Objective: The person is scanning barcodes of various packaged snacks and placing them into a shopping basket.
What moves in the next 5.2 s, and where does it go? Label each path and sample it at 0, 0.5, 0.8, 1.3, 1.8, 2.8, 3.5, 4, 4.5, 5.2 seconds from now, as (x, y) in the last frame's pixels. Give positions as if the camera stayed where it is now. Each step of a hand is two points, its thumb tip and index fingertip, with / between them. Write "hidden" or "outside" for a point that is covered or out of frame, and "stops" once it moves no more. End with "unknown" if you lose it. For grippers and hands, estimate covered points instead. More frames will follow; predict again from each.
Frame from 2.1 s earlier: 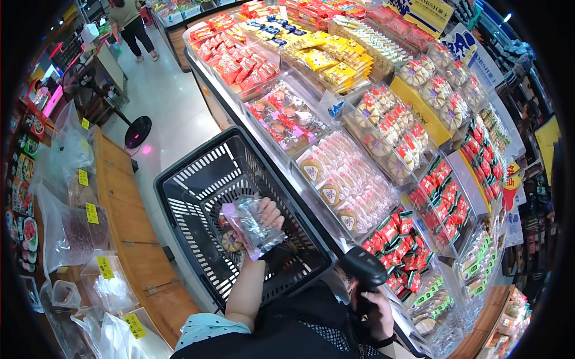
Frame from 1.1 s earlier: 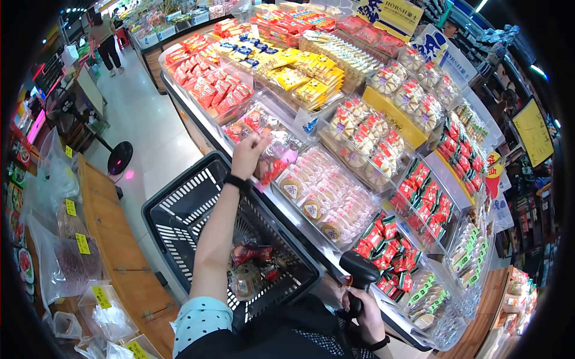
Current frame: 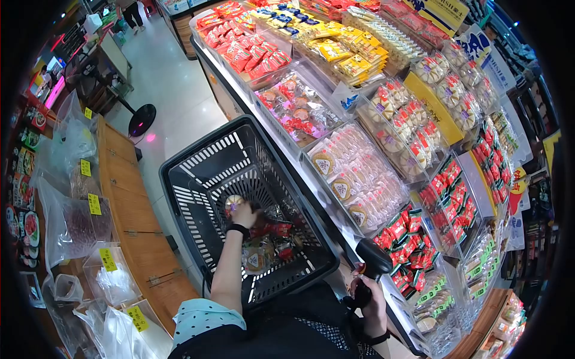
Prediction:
black barcode scanner: (372, 260) (370, 261) (369, 264) (315, 282) (338, 265) (385, 247) (344, 243) (332, 264) (335, 266) (338, 262)
clear snack packet with purple edge: (262, 224) (269, 219) (239, 222) (269, 242) (272, 222) (294, 91) (285, 95) stops
round scored bun in clear wrapper: (234, 205) (234, 205) (234, 205) (234, 205) (234, 205) (234, 205) (234, 205) (236, 202) (231, 201) (269, 221)
left hand: (260, 210)/(251, 204) (272, 209)/(264, 210) (214, 196)/(227, 213) (259, 191)/(260, 228) (262, 172)/(263, 207) (307, 89)/(302, 72) (196, 123)/(193, 116) (252, 213)/(237, 198) (240, 199)/(222, 189) (242, 218)/(267, 206)
right hand: (365, 277)/(358, 268) (363, 278)/(355, 268) (361, 281)/(355, 271) (312, 307)/(307, 293) (330, 289)/(328, 281) (370, 262)/(371, 256) (335, 265)/(334, 256) (333, 284)/(333, 274) (339, 290)/(336, 275) (342, 283)/(337, 275)

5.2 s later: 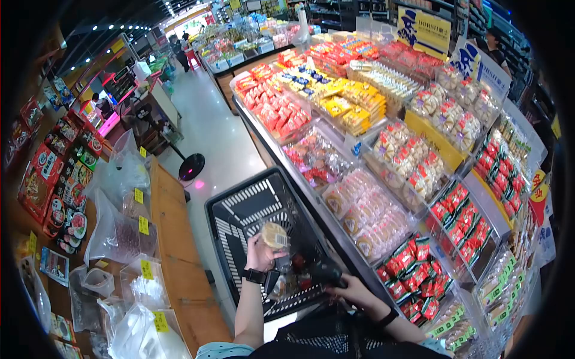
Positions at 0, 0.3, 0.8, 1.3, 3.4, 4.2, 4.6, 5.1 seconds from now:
black barcode scanner: (327, 274) (349, 272) (390, 264) (419, 259) (357, 263) (362, 278) (366, 282) (383, 282)
round scored bun in clear wrapper: (274, 237) (297, 260) (356, 233) (399, 138) hidden hidden hidden hidden
round scored bun in clear wrapper: (265, 263) (265, 263) (265, 263) (265, 263) (265, 263) (262, 261) (281, 240) (361, 261)
left hand: (256, 234)/(277, 230) (273, 257)/(301, 247) (340, 226)/(355, 226) (395, 118)/(387, 133) (217, 234)/(206, 231) (266, 257)/(260, 251) (271, 243)/(272, 227) (351, 253)/(360, 246)
right hand: (328, 291)/(328, 287) (346, 290)/(344, 285) (384, 278)/(380, 276) (412, 273)/(408, 270) (347, 276)/(348, 270) (350, 292)/(354, 286) (353, 300)/(357, 279) (376, 298)/(376, 285)

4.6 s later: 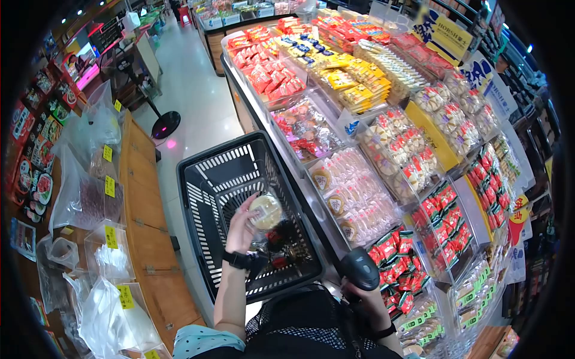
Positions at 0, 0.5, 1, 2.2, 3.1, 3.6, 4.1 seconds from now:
black barcode scanner: (358, 270) (376, 271) (417, 262) (431, 281) (345, 270) (351, 274) (364, 283)
round scored bun in clear wrapper: (265, 212) (355, 246) (408, 144) (389, 114) hidden hidden hidden
red and green snack packet: (274, 237) (274, 237) (274, 237) (274, 237) (274, 237) (276, 231) (267, 202)
left hand: (254, 215)/(256, 196) (347, 236)/(355, 229) (408, 138)/(403, 128) (397, 123)/(380, 112) (268, 245)/(258, 235) (278, 231)/(281, 223) (262, 194)/(273, 199)
right hand: (344, 289)/(348, 265) (368, 289)/(368, 273) (410, 272)/(409, 265) (419, 285)/(420, 280) (334, 287)/(338, 277) (339, 284)/(344, 279) (349, 291)/(357, 278)

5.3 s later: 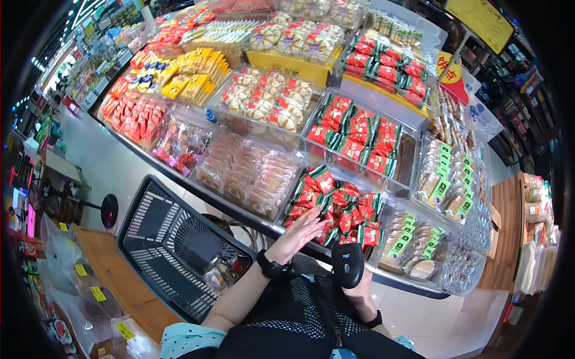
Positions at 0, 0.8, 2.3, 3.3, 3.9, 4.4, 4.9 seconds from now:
black barcode scanner: (347, 265) (250, 286) (304, 280) (339, 280) (327, 280) (324, 282) (322, 279)
red and green snack packet: hidden (238, 266) (265, 252) hidden hidden hidden hidden
flat cake in clear pink wrapper: (217, 278) (217, 278) (217, 278) hidden (221, 276) (187, 265) (273, 260)
left hand: (308, 220)/(316, 206) (235, 273)/(228, 265) (242, 230)/(273, 223) (212, 250)/(214, 241) (226, 281)/(213, 274) (178, 266)/(178, 253) (257, 252)/(282, 237)
right hand: (340, 269)/(347, 256) (259, 292)/(246, 272) (305, 290)/(300, 267) (338, 288)/(337, 277) (327, 287)/(326, 276) (325, 289)/(322, 279) (322, 288)/(317, 275)

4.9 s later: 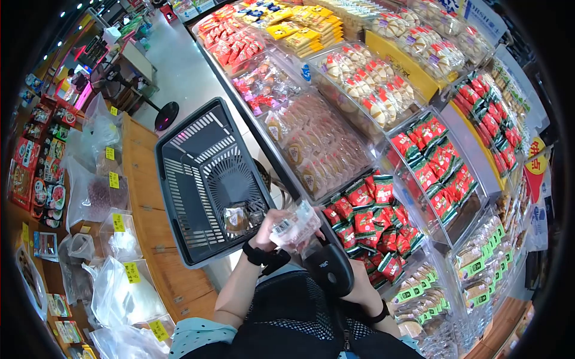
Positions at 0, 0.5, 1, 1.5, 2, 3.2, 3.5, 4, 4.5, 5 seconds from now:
black barcode scanner: (329, 270) (333, 272) (332, 278) (329, 278) (327, 276) (320, 259) (308, 254) (292, 250) (269, 248) (244, 253)
flat cake in clear pink wrapper: (296, 226) (309, 184) (307, 140) (313, 139) (297, 141) (298, 145) (298, 157) stops
flat cake in clear pink wrapper: (235, 221) (235, 221) (235, 221) (235, 221) (235, 221) (235, 221) (235, 221) (235, 221) (229, 208) (177, 203)
left hand: (285, 210)/(316, 210) (300, 175)/(316, 176) (297, 134)/(286, 137) (334, 148)/(315, 123) (304, 143)/(299, 132) (302, 155)/(303, 150) (316, 164)/(304, 156) (225, 168)/(220, 160) (239, 218)/(225, 200) (160, 183)/(199, 182)
right hand: (324, 280)/(327, 264) (330, 286)/(334, 269) (331, 292)/(335, 275) (327, 293)/(331, 275) (329, 290)/(330, 273) (315, 272)/(320, 255) (303, 267)/(306, 249) (279, 256)/(281, 241) (260, 254)/(260, 243) (240, 261)/(242, 249)

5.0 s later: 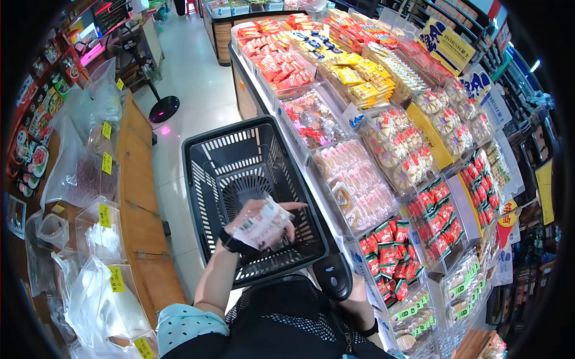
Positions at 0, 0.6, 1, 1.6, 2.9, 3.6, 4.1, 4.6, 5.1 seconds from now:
black barcode scanner: (332, 276) (336, 281) (374, 288) (390, 283) (361, 288) (330, 280) (311, 279) (363, 284) (434, 333)
flat cake in clear pink wrapper: (262, 223) (304, 231) (345, 182) (353, 190) (344, 191) (344, 191) (344, 191) (344, 191) hidden
oval cake in green-label wrapper: hidden (252, 237) (252, 237) (252, 237) (253, 237) (266, 212) (289, 232) (341, 252) (433, 303)
left hand: (265, 199)/(300, 206) (307, 210)/(327, 218) (361, 182)/(348, 174) (375, 198)/(362, 185) (270, 242)/(254, 226) (265, 211)/(259, 186) (278, 254)/(287, 193) (342, 278)/(348, 219) (425, 317)/(451, 292)
right hand: (326, 284)/(331, 273) (332, 292)/(338, 276) (367, 294)/(372, 283) (385, 290)/(390, 279) (354, 295)/(360, 284) (323, 291)/(330, 276) (297, 293)/(304, 269) (353, 300)/(354, 288) (429, 335)/(427, 326)

